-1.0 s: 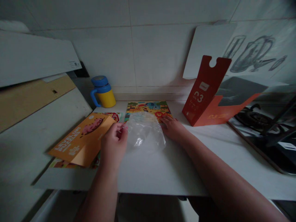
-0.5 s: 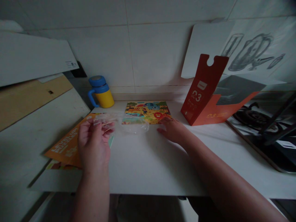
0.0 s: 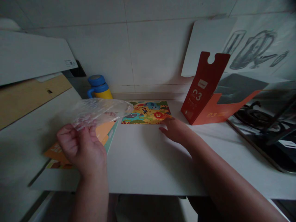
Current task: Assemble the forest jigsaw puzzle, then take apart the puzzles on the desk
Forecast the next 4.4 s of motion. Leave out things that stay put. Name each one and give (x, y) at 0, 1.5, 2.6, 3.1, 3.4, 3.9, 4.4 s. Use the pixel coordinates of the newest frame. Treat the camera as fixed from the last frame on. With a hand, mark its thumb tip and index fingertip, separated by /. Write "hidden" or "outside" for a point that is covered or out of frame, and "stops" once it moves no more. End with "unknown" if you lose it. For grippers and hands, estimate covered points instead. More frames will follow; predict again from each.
clear plastic bag: (98, 112) (103, 115) (134, 114) (155, 108) (168, 103) (159, 102) (159, 102)
forest animal jigsaw puzzle: (147, 112) (148, 112) (161, 149) stops
left hand: (91, 127)/(76, 129) (87, 125)/(81, 126) (128, 129)/(127, 131) (137, 137)/(137, 130) (137, 140)/(138, 136) (134, 137)/(134, 138) (130, 135)/(128, 138)
right hand: (161, 128)/(161, 123) (134, 107)/(140, 100) (153, 128)/(157, 113) (172, 111)/(173, 111) (176, 116)/(178, 113) (186, 127)/(187, 127) (177, 124)/(177, 123)

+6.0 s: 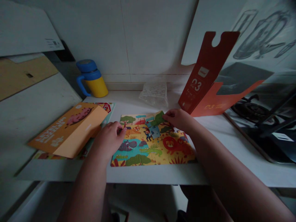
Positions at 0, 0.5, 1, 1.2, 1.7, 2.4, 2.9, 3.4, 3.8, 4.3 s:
stack of jigsaw pieces with green top piece: (159, 119) (158, 119) (159, 113) (160, 119) (145, 122) (143, 128) (144, 128) (156, 132) (168, 135) (165, 136)
left hand: (124, 128)/(123, 132) (125, 129)/(123, 132) (125, 129)/(123, 131) (125, 129)/(123, 131) (137, 130)/(134, 128) (136, 131)/(133, 138) (137, 132)/(135, 140) (137, 132)/(140, 129) (136, 135)/(139, 135) (142, 138)/(141, 133)
right hand: (162, 117)/(165, 121) (162, 118)/(167, 122) (162, 112)/(167, 118) (161, 116)/(166, 120) (151, 119)/(153, 122) (147, 131)/(148, 131) (147, 129)/(149, 125) (155, 135)/(156, 131) (168, 137)/(164, 128) (164, 140)/(165, 133)

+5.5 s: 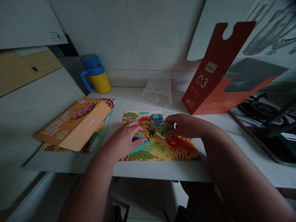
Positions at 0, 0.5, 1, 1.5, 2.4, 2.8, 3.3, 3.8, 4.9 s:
forest animal jigsaw puzzle: (155, 138) (155, 138) (155, 138) (155, 145) (153, 146) (154, 147) (153, 147) (153, 148) (150, 141)
stack of jigsaw pieces with green top piece: (164, 129) (158, 128) (157, 116) (158, 116) (151, 116) (148, 119) (150, 117) (171, 111) (161, 138)
left hand: (146, 139)/(144, 133) (145, 138)/(144, 136) (145, 137)/(144, 135) (143, 136)/(143, 133) (144, 137)/(145, 129) (143, 136)/(142, 130) (137, 131)/(136, 125) (139, 172)/(142, 140) (138, 116)/(133, 111)
right hand: (163, 135)/(164, 131) (156, 137)/(158, 125) (155, 120)/(160, 108) (155, 121)/(159, 110) (148, 119)/(151, 115) (143, 126)/(148, 115) (145, 125)/(148, 111) (167, 120)/(166, 115) (163, 151)/(156, 140)

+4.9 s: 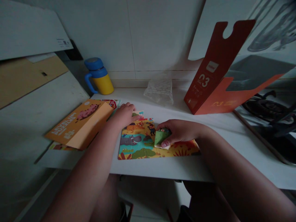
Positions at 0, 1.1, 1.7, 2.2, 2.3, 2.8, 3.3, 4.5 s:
stack of jigsaw pieces with green top piece: (162, 138) (160, 138) (160, 138) (157, 128) (156, 120) (158, 116) (161, 190) (149, 148)
left hand: (141, 116)/(135, 112) (141, 105)/(136, 106) (142, 121)/(136, 115) (141, 107)/(140, 108) (145, 108)/(146, 111) (141, 101)/(146, 103) (134, 112)/(128, 121) (143, 115)/(139, 115)
right hand: (164, 150)/(158, 139) (159, 150)/(155, 138) (159, 150)/(155, 139) (154, 137)/(153, 130) (152, 129)/(153, 121) (152, 121)/(156, 115) (180, 212)/(156, 195) (152, 164)/(143, 151)

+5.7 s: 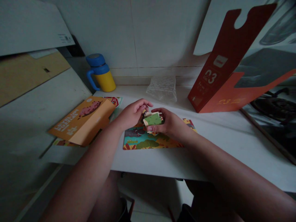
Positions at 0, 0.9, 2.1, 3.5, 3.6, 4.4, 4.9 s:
forest animal jigsaw puzzle: (155, 138) (155, 138) (155, 138) (155, 138) (155, 138) (155, 138) (161, 134)
stack of jigsaw pieces with green top piece: (153, 120) (155, 125) (153, 134) (153, 126) (153, 126) (153, 129) (167, 112)
left hand: (147, 107)/(152, 108) (159, 112)/(163, 111) (132, 144)/(131, 126) (141, 125)/(141, 125) (142, 126)/(144, 125) (150, 112)/(151, 111) (132, 151)/(134, 141)
right hand: (147, 129)/(151, 113) (149, 132)/(148, 117) (150, 145)/(147, 133) (148, 138)/(147, 124) (148, 136)/(151, 125) (146, 137)/(144, 121) (160, 113)/(162, 109)

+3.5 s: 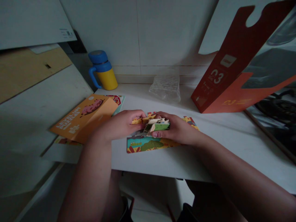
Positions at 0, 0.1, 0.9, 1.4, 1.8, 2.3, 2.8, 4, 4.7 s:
forest animal jigsaw puzzle: (159, 139) (159, 139) (159, 139) (164, 133) (163, 132) (175, 130) stops
stack of jigsaw pieces with green top piece: (157, 125) (158, 125) (157, 128) (171, 111) (166, 121) (163, 126) (167, 120) (170, 115) (187, 143)
left hand: (145, 124)/(145, 124) (146, 125)/(148, 124) (156, 111)/(155, 110) (135, 150)/(137, 140) (141, 139)/(142, 132) (146, 127)/(143, 131) (142, 116)/(142, 114) (156, 123)/(155, 120) (156, 108)/(154, 110)
right hand: (152, 138)/(151, 124) (153, 136)/(155, 124) (151, 137)/(148, 121) (165, 113)/(166, 108) (160, 129)/(160, 120) (158, 136)/(158, 121) (161, 126)/(162, 113) (164, 123)/(166, 112) (196, 157)/(180, 144)

